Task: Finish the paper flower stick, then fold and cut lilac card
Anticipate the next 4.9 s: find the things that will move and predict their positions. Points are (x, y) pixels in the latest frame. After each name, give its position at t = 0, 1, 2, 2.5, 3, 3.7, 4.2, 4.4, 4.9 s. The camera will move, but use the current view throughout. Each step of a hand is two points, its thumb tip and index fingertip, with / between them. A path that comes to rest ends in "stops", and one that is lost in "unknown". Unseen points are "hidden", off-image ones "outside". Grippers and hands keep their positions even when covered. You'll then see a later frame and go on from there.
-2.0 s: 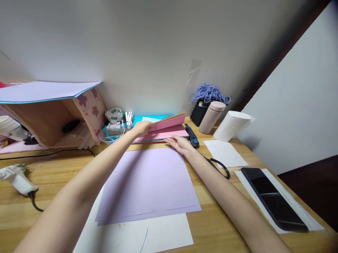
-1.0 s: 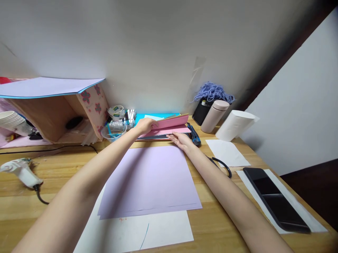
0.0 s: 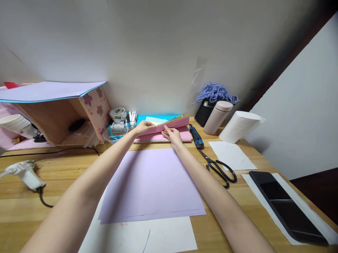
pink card sheet: (161, 135) (173, 134) (172, 132) (172, 130) (175, 149) (155, 181) stops
right hand: (164, 126)/(166, 129) (165, 134)/(166, 133) (166, 130)/(166, 132) (167, 133)/(166, 129) (182, 164)/(183, 164) (166, 216)/(157, 235) (173, 138)/(172, 137) (173, 138)/(172, 138) (175, 133)/(173, 135)

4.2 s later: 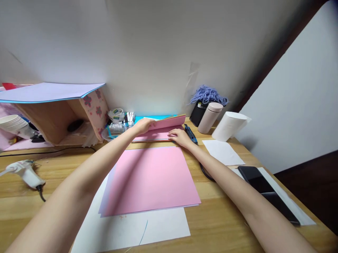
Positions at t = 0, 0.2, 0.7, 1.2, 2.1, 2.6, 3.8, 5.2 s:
pink card sheet: (152, 177) (152, 177) (152, 177) (152, 177) (152, 177) (152, 177) (134, 186) (151, 141)
pink card sheet: (160, 135) (160, 135) (161, 130) (162, 129) (165, 162) (167, 179) (168, 180) (153, 143)
lilac card sheet: (106, 197) (106, 197) (106, 197) (106, 197) (106, 197) (106, 197) (119, 167) hidden
stack of coloured card: (161, 122) (161, 121) (161, 122) (160, 122) (159, 124) (160, 128) (176, 159) (176, 159)
left hand: (150, 126)/(155, 127) (150, 126)/(155, 127) (150, 126)/(156, 128) (149, 127)/(156, 128) (151, 132)/(156, 133) (155, 140)/(156, 136) (119, 175)/(115, 170) (129, 165)/(128, 157)
right hand: (169, 137)/(168, 136) (170, 137)/(168, 137) (172, 132)/(170, 134) (169, 131)/(169, 132) (170, 178)/(170, 182) (174, 158)/(175, 156) (197, 176)/(198, 167) (175, 158)/(176, 152)

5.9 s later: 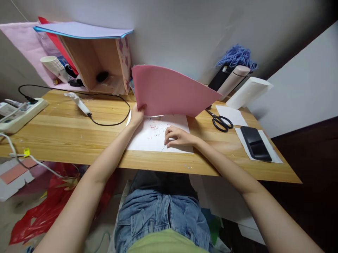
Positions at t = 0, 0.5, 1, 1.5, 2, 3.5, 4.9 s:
pink card sheet: (172, 91) (171, 92) (166, 98) (168, 96) (171, 111) hidden hidden
pink card sheet: (173, 91) (173, 90) (169, 96) (170, 94) (169, 104) (160, 135) (162, 134)
thin blue paper strip: (163, 147) (156, 151) hidden hidden hidden hidden hidden
left hand: (146, 104)/(146, 105) (146, 104)/(145, 105) (146, 104)/(146, 104) (146, 104)/(146, 105) (150, 106)/(149, 103) (138, 130)/(138, 126) (134, 85)/(136, 86)
right hand: (166, 147)/(166, 145) (158, 152)/(157, 151) (152, 155)/(154, 154) (162, 143)/(163, 146) (190, 168)/(189, 167) (137, 80)/(135, 82) (154, 105)/(155, 108)

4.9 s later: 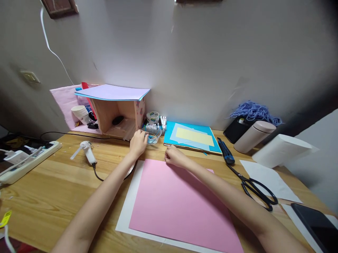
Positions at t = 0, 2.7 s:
left hand: (148, 135)/(149, 135) (163, 177)/(159, 173)

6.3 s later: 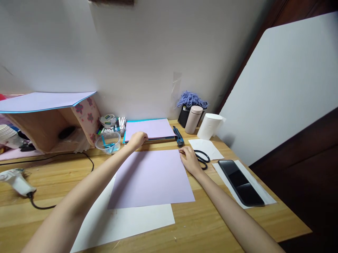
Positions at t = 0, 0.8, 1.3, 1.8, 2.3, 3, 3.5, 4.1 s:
lilac card sheet: (153, 177) (138, 181) stops
lilac card sheet: (150, 129) (151, 129) (155, 132) (153, 177) (134, 182) (134, 180) (141, 178) (150, 172)
left hand: (147, 139)/(149, 140) (145, 137)/(145, 135) (149, 145)/(151, 145) (132, 184)/(133, 179) (119, 174)/(119, 168) (121, 174)/(121, 167) (121, 174)/(120, 163) (141, 165)/(145, 162)
right hand: (182, 153)/(178, 152) (183, 152)/(179, 151) (187, 146)/(182, 147) (176, 161)/(172, 163) (141, 189)/(136, 171) (133, 199)/(125, 183) (148, 176)/(150, 164) (157, 162)/(155, 162)

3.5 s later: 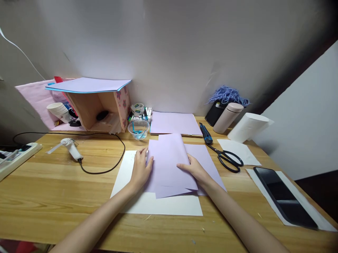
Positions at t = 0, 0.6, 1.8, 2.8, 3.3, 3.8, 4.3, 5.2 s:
lilac card sheet: (170, 165) (179, 161) (183, 166) (182, 167) (179, 164) (178, 165) (175, 169) (174, 170)
left hand: (152, 157)/(150, 148) (172, 153)/(173, 151) (172, 150)/(170, 155) (171, 151)/(166, 158) (169, 145)/(168, 153) (168, 145)/(165, 153) (165, 148)/(162, 156) (166, 150)/(163, 157)
right hand: (178, 164)/(178, 154) (188, 153)/(183, 153) (190, 153)/(187, 153) (194, 148)/(191, 146) (197, 148)/(196, 142) (196, 149)/(195, 144) (194, 149)/(190, 152) (194, 150)/(194, 150)

